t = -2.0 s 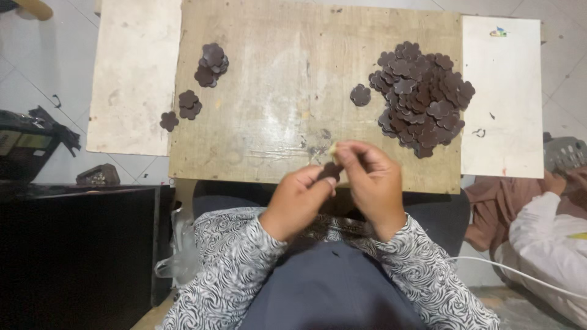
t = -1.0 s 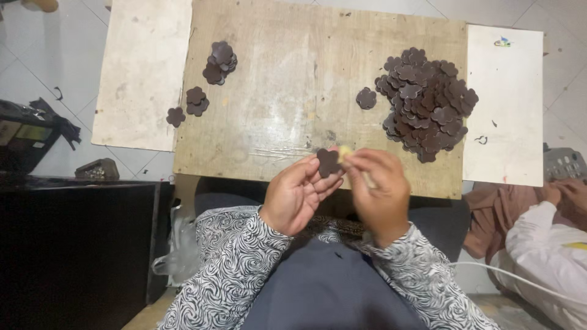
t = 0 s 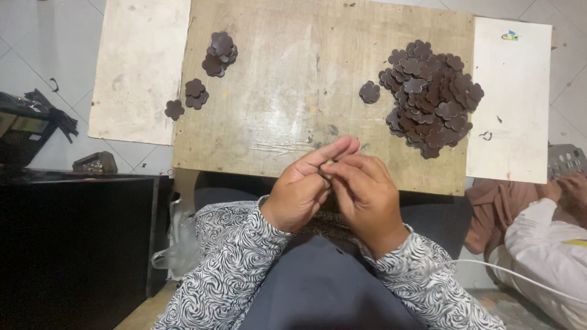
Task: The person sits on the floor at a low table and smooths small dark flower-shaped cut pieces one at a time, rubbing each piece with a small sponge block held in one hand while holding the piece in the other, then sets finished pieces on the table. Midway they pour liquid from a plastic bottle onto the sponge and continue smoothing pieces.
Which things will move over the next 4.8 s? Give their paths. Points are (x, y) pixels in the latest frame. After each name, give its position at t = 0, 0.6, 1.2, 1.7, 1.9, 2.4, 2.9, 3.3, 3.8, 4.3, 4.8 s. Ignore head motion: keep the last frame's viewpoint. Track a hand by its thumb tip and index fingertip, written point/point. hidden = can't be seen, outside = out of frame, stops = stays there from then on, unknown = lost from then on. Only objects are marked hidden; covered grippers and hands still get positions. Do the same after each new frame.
small yellow sponge block: (327, 167) (342, 156) (345, 162) (354, 164) (357, 165) (361, 161) (365, 157) (369, 153) (344, 159) (336, 172) (334, 176)
dark brown flower-shaped piece: (319, 166) (325, 167) (327, 166) (327, 172) (337, 163) (341, 166) (344, 170) (347, 173) (336, 162) (330, 166) (328, 160)
left hand: (330, 173)/(348, 140) (326, 168)/(334, 133) (325, 171)/(303, 115) (335, 177)/(307, 120) (343, 169)/(349, 149) (335, 173)/(350, 154) (343, 178)/(356, 175) (339, 183)/(355, 173) (333, 167)/(357, 159) (316, 156)/(342, 154) (313, 149)/(336, 144)
right hand: (332, 175)/(330, 164) (350, 163)/(348, 155) (352, 164)/(349, 158) (346, 173)/(345, 165) (360, 160)/(355, 155) (342, 170)/(342, 159) (345, 165)/(346, 159) (376, 167)/(375, 160) (349, 179)/(347, 166) (348, 192)/(338, 177) (342, 192)/(336, 182)

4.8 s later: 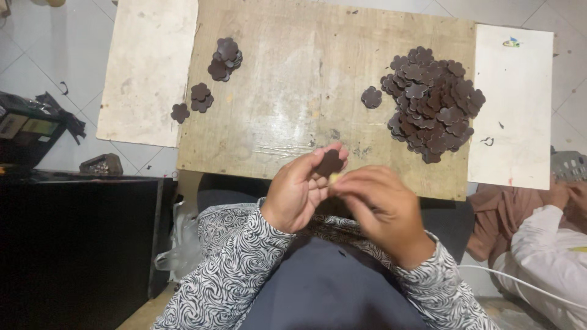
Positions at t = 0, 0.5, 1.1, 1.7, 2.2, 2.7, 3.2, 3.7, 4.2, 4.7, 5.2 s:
small yellow sponge block: (335, 179) (344, 162) (342, 183) (356, 160) (343, 158) (351, 153) (352, 161) (335, 176) (351, 171) (333, 163) (341, 167)
dark brown flower-shaped piece: (329, 163) (327, 162) (339, 162) (339, 164) (335, 173) (341, 170) (316, 161) (327, 165) (338, 168) (332, 160) (332, 165)
left hand: (315, 152)/(338, 147) (313, 149)/(340, 146) (324, 153)/(344, 140) (325, 172)/(346, 139) (340, 176)/(353, 145) (334, 179)/(347, 150) (311, 159)/(320, 157) (324, 175)/(353, 167) (332, 169)/(353, 151) (322, 159)/(344, 150) (323, 159)/(343, 155)
right hand: (343, 195)/(337, 185) (355, 183)/(351, 169) (350, 173)/(347, 165) (365, 172)/(364, 159) (348, 172)/(342, 160) (357, 162)/(355, 151) (359, 169)/(358, 155) (347, 200)/(333, 187) (364, 172)/(359, 163) (336, 180)/(335, 167) (349, 175)/(347, 163)

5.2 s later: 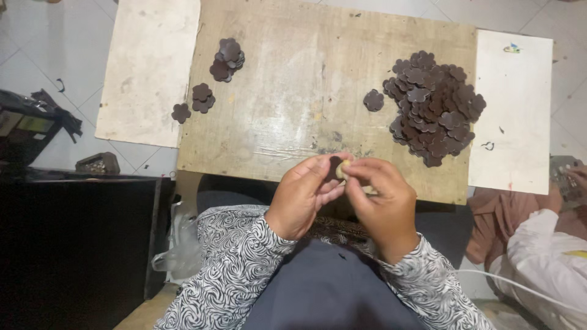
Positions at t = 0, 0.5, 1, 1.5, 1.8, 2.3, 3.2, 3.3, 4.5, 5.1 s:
small yellow sponge block: (343, 170) (344, 176) (361, 160) (333, 169) (341, 167) (378, 148) (367, 145) (374, 144) (383, 144) (380, 144)
dark brown flower-shaped piece: (334, 168) (333, 166) (338, 173) (331, 162) (325, 160) (226, 60) stops
dark brown flower-shaped piece: (202, 92) (202, 92) (202, 92) (202, 92) (202, 92) (202, 92) (202, 92) (202, 92) (282, 138) (321, 153)
left hand: (325, 161)/(345, 158) (333, 176)/(349, 157) (329, 187)/(345, 173) (322, 175)/(341, 165) (313, 158)/(328, 154) (228, 61)/(216, 54) (227, 87)/(171, 60) (220, 96)/(171, 77) (279, 134)/(277, 130) (319, 162)/(310, 148)
right hand: (351, 178)/(349, 166) (352, 178)/(347, 164) (364, 161)/(366, 154) (339, 174)/(342, 164) (350, 172)/(354, 164) (379, 150)/(384, 148) (374, 144)/(376, 140) (383, 141)/(382, 135) (393, 135)/(395, 130) (388, 144)/(388, 138)

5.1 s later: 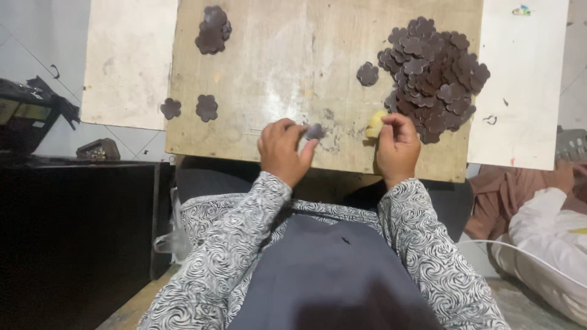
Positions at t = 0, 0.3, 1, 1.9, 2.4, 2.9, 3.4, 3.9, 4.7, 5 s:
small yellow sponge block: (377, 122) (371, 126) (344, 129) (355, 119) (359, 117) (347, 118) (357, 114) (352, 121) (370, 114) (346, 126)
dark brown flower-shaped piece: (315, 133) (333, 130) (335, 124) (339, 126) (341, 124) (338, 128) (343, 123) (338, 123) (340, 125) (334, 126)
left hand: (314, 143)/(304, 128) (333, 149)/(329, 130) (344, 153)/(339, 131) (346, 144)/(339, 134) (345, 154)/(343, 134) (346, 154)/(346, 132) (349, 154)/(347, 131) (344, 156)/(342, 133) (346, 131)/(343, 121) (342, 123)/(347, 115)
right hand: (385, 122)/(386, 115) (365, 132)/(375, 121) (349, 129)/(351, 127) (358, 111)/(361, 109) (362, 121)/(363, 112) (351, 113)/(353, 112) (360, 109)/(362, 106) (348, 123)/(356, 109) (363, 118)/(369, 104) (341, 126)/(342, 118)

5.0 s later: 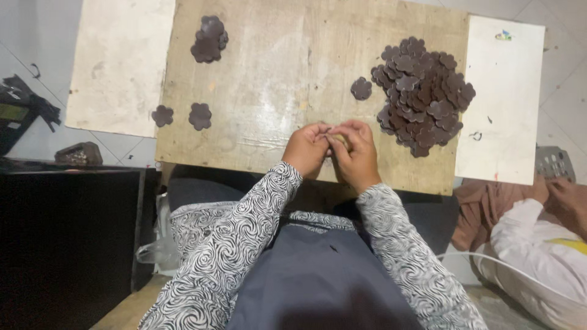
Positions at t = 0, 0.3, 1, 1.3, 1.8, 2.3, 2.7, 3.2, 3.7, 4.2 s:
small yellow sponge block: (338, 138) (347, 126) (349, 124) (355, 123) (332, 130) (378, 137) (496, 151) (547, 159) (553, 159) hidden
dark brown flower-shaped piece: (327, 138) (331, 134) (328, 129) (327, 129) (322, 126) (316, 129) stops
left hand: (334, 135)/(340, 127) (335, 133)/(340, 127) (331, 130)/(336, 123) (328, 130)/(333, 121) (324, 129)/(327, 116) (306, 131)/(308, 115) (300, 131)/(302, 116) (305, 132)/(309, 118) stops
right hand: (333, 137)/(334, 130) (338, 121)/(339, 118) (342, 119)/(344, 114) (343, 114)/(348, 108) (330, 133)/(335, 123) (369, 135)/(381, 129) (502, 142)/(505, 139) (561, 129)/(566, 141) (558, 142)/(571, 136) (530, 137)/(547, 122)

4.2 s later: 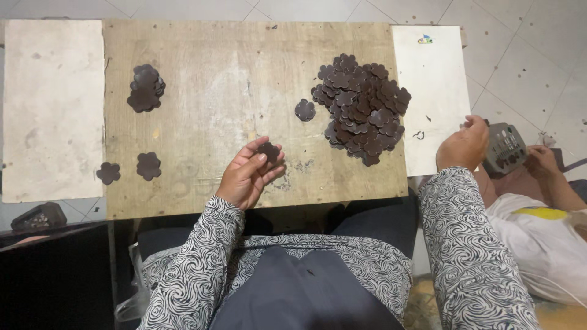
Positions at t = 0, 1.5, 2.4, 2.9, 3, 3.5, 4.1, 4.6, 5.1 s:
small yellow sponge block: hidden hidden (414, 154) (372, 144) (369, 146) (324, 147) (301, 153) (308, 152) (330, 121)
dark brown flower-shaped piece: (268, 152) (262, 163) (253, 164) (253, 164) (253, 164) (253, 164) hidden hidden hidden
clear plastic bottle with red label: hidden (563, 145) (358, 170) (319, 178) (315, 179) (288, 171) (289, 170) (294, 169) (292, 155)
left hand: (262, 155)/(266, 140) (266, 160)/(266, 150) (339, 194)/(339, 145) (295, 207)/(300, 159) (292, 208)/(295, 160) (259, 197)/(270, 156) (270, 177)/(265, 168) (275, 175)/(273, 164) (284, 188)/(275, 142)
right hand: (469, 125)/(480, 109) outside (386, 158)/(391, 145) (377, 153)/(372, 136) (376, 155)/(369, 138) (324, 152)/(319, 140) (307, 160)/(299, 152) (315, 155)/(306, 149) (335, 130)/(337, 111)

